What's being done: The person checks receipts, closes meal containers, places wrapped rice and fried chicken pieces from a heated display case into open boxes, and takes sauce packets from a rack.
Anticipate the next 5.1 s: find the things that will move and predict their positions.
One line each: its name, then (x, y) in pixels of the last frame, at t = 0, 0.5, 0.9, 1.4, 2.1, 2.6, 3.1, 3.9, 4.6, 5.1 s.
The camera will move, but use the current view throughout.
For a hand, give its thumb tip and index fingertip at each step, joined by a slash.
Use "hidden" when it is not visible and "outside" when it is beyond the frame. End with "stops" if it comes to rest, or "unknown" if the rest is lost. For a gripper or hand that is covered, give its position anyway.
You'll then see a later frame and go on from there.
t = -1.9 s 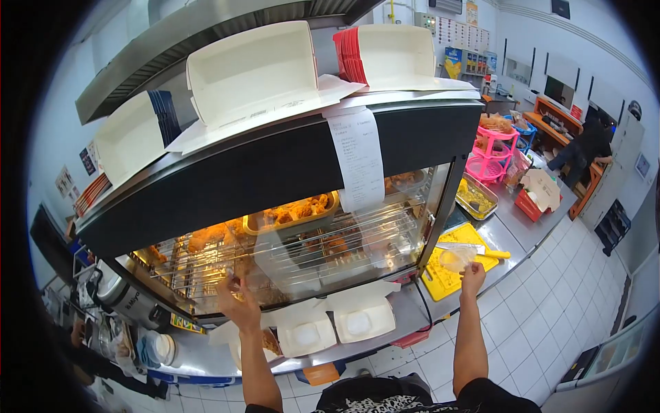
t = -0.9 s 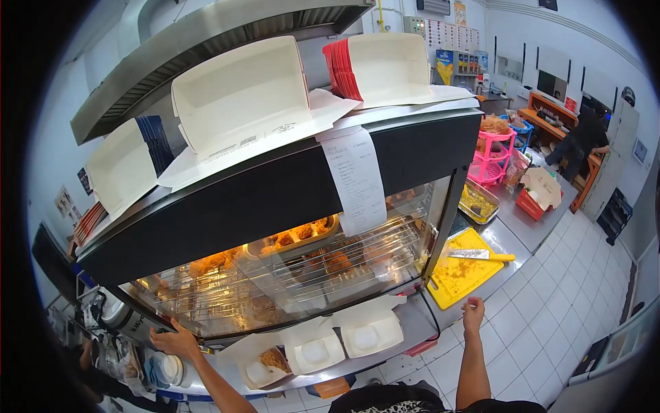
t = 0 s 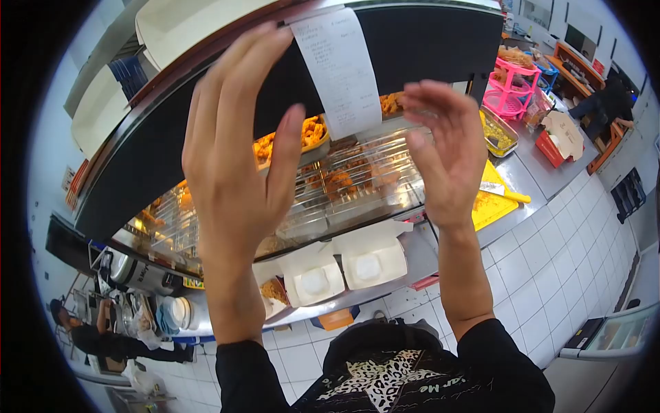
long white paper receipt: (338, 72) (339, 73) (342, 101) (349, 140) (357, 148) (358, 146) (361, 144) (364, 138) stops
left hand: (294, 111)/(292, 55) (309, 72)/(304, 11) (312, 70)/(316, 23) (320, 75)/(318, 24) (313, 69)/(311, 24) (329, 74)/(326, 21) (312, 69)/(306, 23) (310, 67)/(298, 23) (311, 66)/(303, 23) (310, 66)/(303, 22)
right hand: (408, 134)/(426, 87) (380, 105)/(396, 66) (373, 159)/(383, 121) (372, 220)/(364, 206) (384, 238)/(374, 223) (392, 244)/(378, 229) (395, 244)/(381, 231) (396, 250)/(382, 239) (401, 256)/(387, 244) (400, 253)/(387, 244)

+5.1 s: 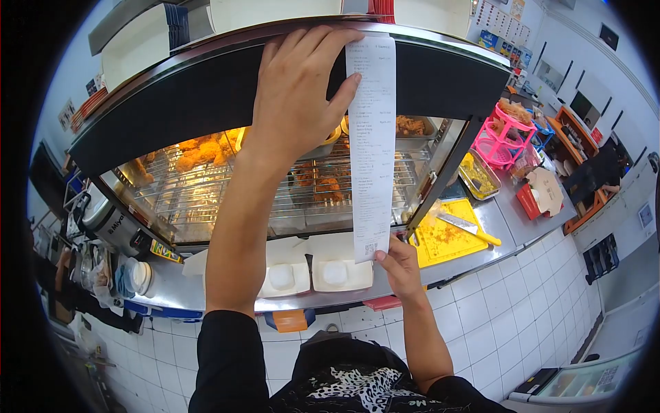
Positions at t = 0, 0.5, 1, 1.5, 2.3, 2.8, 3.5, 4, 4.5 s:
long white paper receipt: (372, 145) (371, 143) (370, 144) (371, 143) (369, 147) (369, 122) (375, 93) stops
left hand: (351, 75)/(359, 39) (350, 76)/(359, 38) (348, 77)/(361, 38) (348, 78)/(362, 38) (346, 77)/(358, 37) (351, 78)/(360, 37) (351, 80)/(364, 37) (367, 87)/(378, 32) (497, 260)/(497, 254)
right hand: (376, 255)/(366, 245) (374, 253)/(364, 244) (375, 256)/(365, 246) (377, 258)/(368, 250) (376, 257)/(366, 247) (374, 257)/(370, 258) (432, 348)/(428, 349) (437, 372)/(434, 372) (481, 331)/(478, 330)

